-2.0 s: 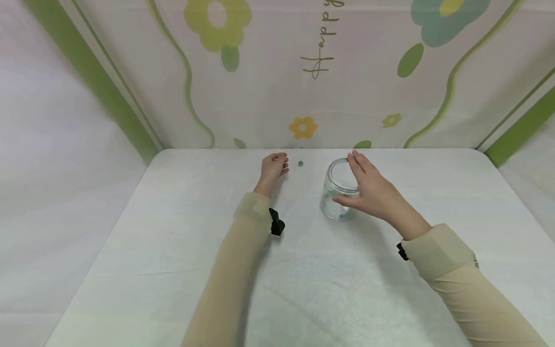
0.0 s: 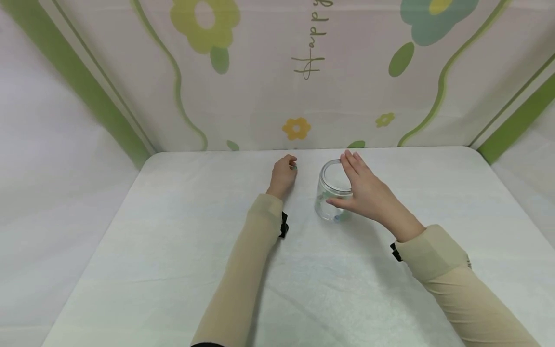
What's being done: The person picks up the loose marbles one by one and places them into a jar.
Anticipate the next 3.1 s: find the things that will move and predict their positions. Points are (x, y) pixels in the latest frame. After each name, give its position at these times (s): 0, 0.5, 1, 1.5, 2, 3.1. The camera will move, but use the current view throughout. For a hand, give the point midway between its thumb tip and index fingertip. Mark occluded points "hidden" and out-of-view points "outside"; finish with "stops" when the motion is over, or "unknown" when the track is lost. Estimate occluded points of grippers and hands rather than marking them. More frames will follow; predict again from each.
small green glass marble: (293, 167) (295, 168) (295, 165) (299, 152) (316, 152) (328, 172)
left hand: (296, 165) (297, 167) (296, 165) (300, 151) (317, 151) (329, 168)

